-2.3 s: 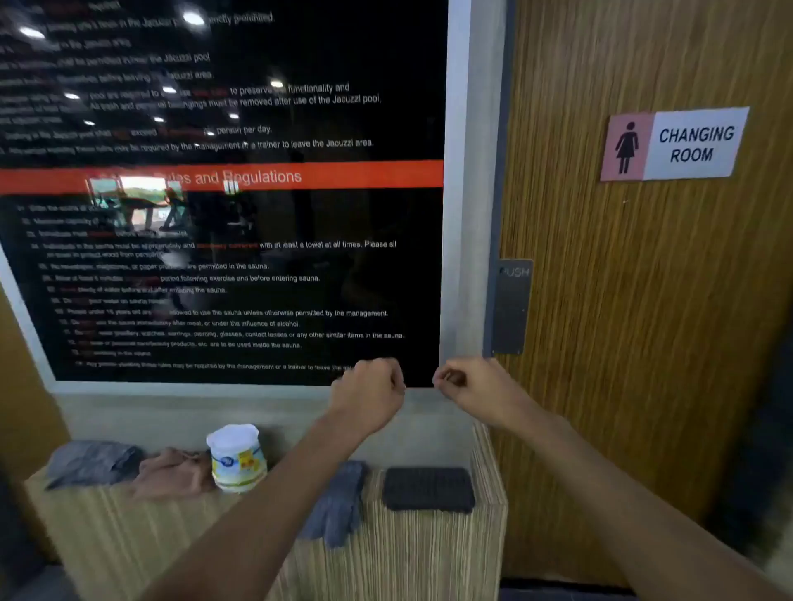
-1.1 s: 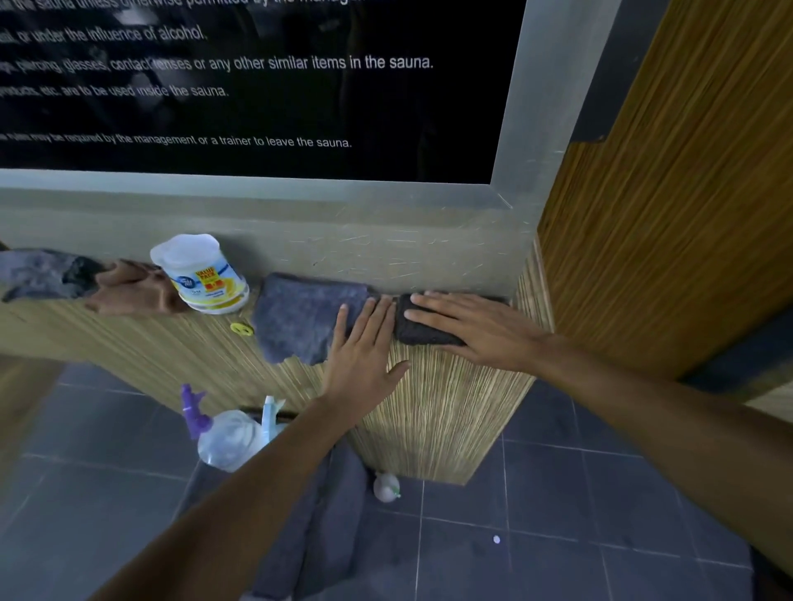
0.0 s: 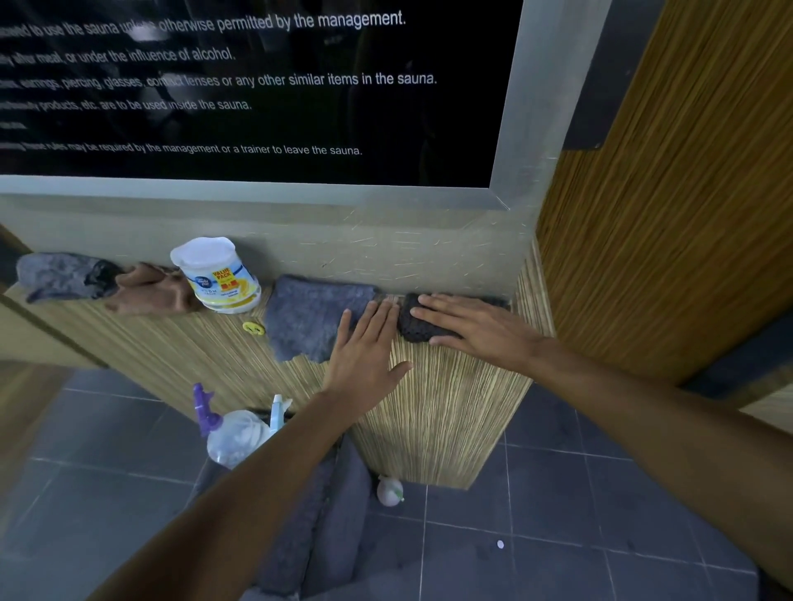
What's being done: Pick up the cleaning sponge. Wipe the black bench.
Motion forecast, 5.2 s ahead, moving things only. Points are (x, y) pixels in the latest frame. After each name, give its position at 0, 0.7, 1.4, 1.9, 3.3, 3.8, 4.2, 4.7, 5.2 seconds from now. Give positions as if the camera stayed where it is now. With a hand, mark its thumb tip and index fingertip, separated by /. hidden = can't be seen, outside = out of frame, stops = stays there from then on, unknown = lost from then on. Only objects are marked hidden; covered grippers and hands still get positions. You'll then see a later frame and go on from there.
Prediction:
dark gray cleaning sponge: (446, 318) (520, 364) outside hidden hidden hidden hidden hidden hidden
left hand: (412, 358)/(391, 300) (462, 373)/(449, 309) outside unknown
right hand: (434, 338)/(418, 308) (518, 362)/(511, 337) outside unknown

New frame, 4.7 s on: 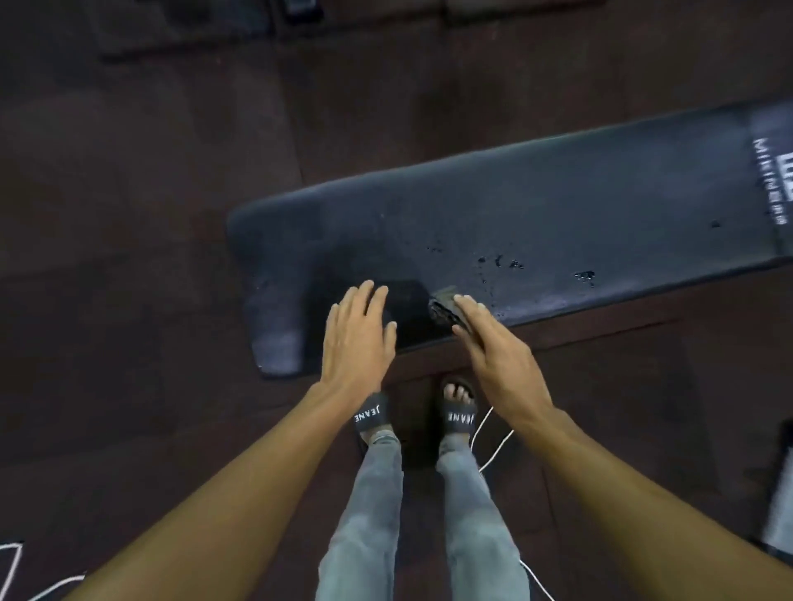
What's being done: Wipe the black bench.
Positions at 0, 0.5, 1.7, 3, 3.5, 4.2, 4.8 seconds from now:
dark gray cleaning sponge: (454, 317) (416, 304) (458, 238) (389, 284) (284, 312) (287, 271) (310, 254)
left hand: (388, 321)/(379, 286) (346, 260)/(334, 232) (347, 263)/(336, 234) (425, 275)/(396, 248) (308, 307)/(268, 289) (316, 270)/(281, 244) (338, 258)/(307, 230)
right hand: (456, 331)/(457, 296) (408, 327)/(396, 294) (438, 249)/(447, 217) (443, 254)/(441, 233) (418, 269)/(432, 237) stops

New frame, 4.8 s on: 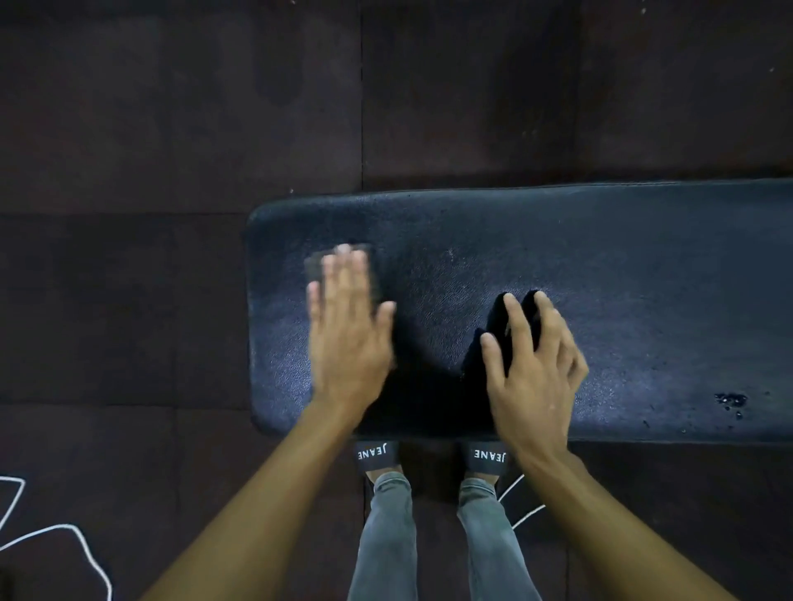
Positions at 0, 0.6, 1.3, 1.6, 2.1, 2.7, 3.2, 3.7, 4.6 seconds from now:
dark gray cleaning sponge: (344, 291) (525, 272) (609, 217) (778, 336) outside outside outside outside outside
left hand: (380, 303)/(347, 258) (581, 287)/(547, 236) (537, 294)/(517, 243) (615, 296)/(591, 245) (615, 294)/(594, 242) (739, 308)/(731, 252) outside/(780, 247) outside outside
right hand: (490, 336)/(513, 298) (624, 270)/(614, 244) (580, 239)/(596, 192) (752, 338)/(789, 300) outside outside outside outside outside

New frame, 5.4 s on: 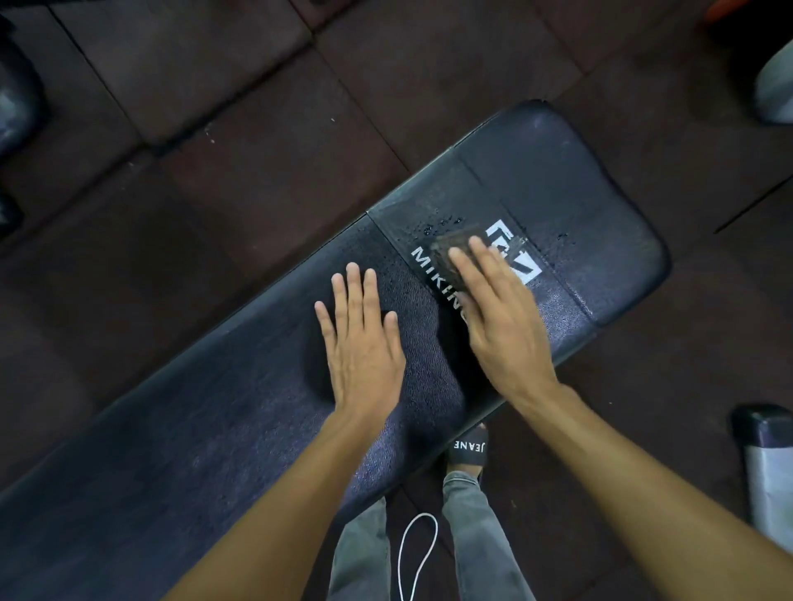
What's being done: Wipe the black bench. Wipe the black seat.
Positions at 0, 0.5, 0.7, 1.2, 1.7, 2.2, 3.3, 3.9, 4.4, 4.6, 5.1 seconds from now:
dark gray cleaning sponge: (473, 273) (454, 257) (503, 298) (462, 262) (638, 230) (485, 214) (456, 281) hidden hidden hidden hidden
left hand: (385, 313)/(361, 275) (395, 303)/(364, 267) (396, 303)/(365, 265) (416, 297)/(387, 261) (417, 298)/(386, 263) (417, 299)/(387, 261) (303, 339)/(267, 290) unknown
right hand: (460, 294)/(457, 250) (438, 269)/(422, 233) (484, 327)/(478, 284) (451, 276)/(435, 241) (610, 230)/(639, 202) (467, 230)/(464, 186) (437, 240)/(426, 213) unknown

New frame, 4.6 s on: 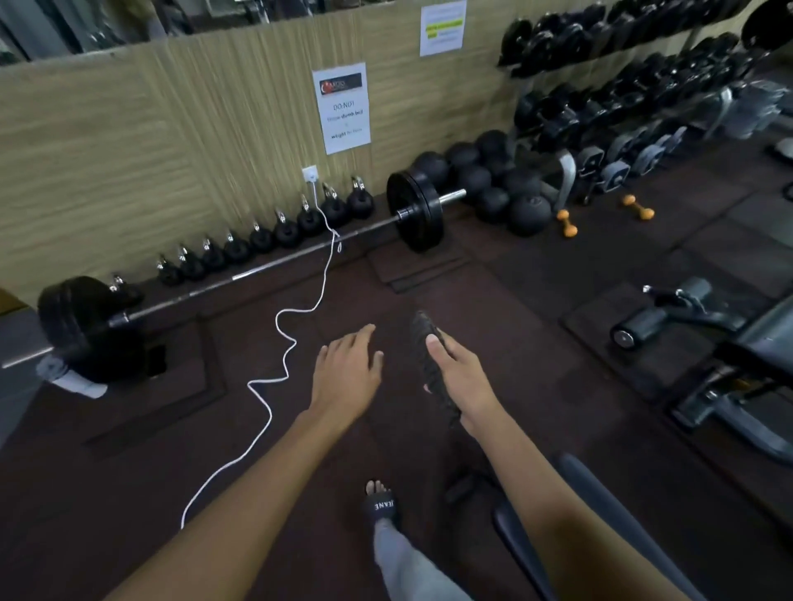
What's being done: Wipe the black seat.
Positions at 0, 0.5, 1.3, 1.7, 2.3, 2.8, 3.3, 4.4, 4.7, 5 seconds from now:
dark gray cleaning sponge: (434, 363) (472, 227) (774, 262) outside outside outside outside outside outside (770, 314)
left hand: (378, 353)/(370, 324) (438, 211)/(440, 198) (762, 228)/(779, 228) outside outside outside outside outside outside (782, 300)/(760, 304)
right hand: (430, 337)/(419, 329) (478, 206)/(471, 203) outside outside outside outside outside outside stops

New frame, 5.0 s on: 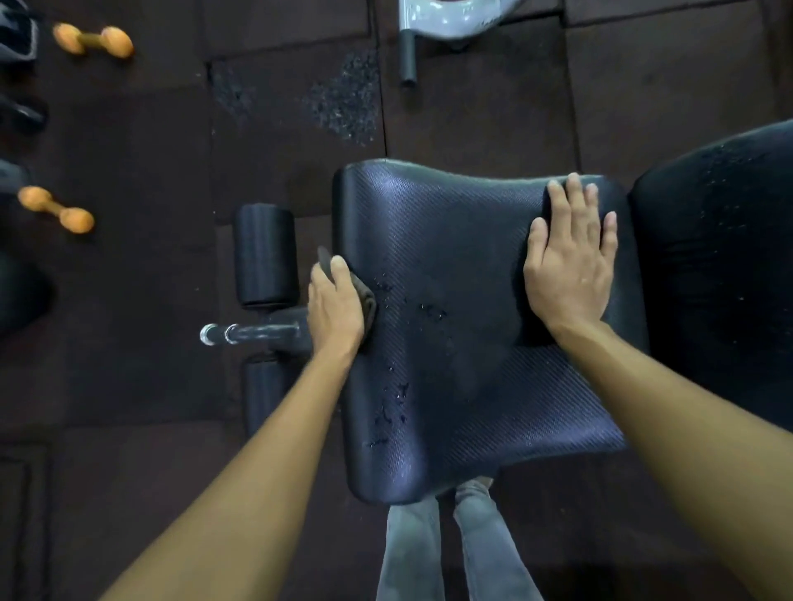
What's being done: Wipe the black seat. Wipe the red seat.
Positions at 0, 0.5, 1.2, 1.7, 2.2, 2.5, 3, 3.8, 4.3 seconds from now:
dark gray cleaning sponge: (351, 291) (378, 435) (389, 262) (465, 271) (495, 324) (492, 333) (494, 327) hidden hidden
left hand: (334, 261)/(326, 268) (403, 435)/(349, 405) (427, 267)/(386, 225) (495, 282)/(475, 231) (537, 343)/(509, 292) (411, 327)/(386, 284) (410, 326)/(386, 283) unknown
right hand: (543, 222)/(562, 182) (535, 264)/(556, 222) (540, 295)/(562, 250) (553, 294)/(560, 248) (578, 289)/(588, 245) (463, 339)/(491, 289) (477, 325)/(495, 282) unknown

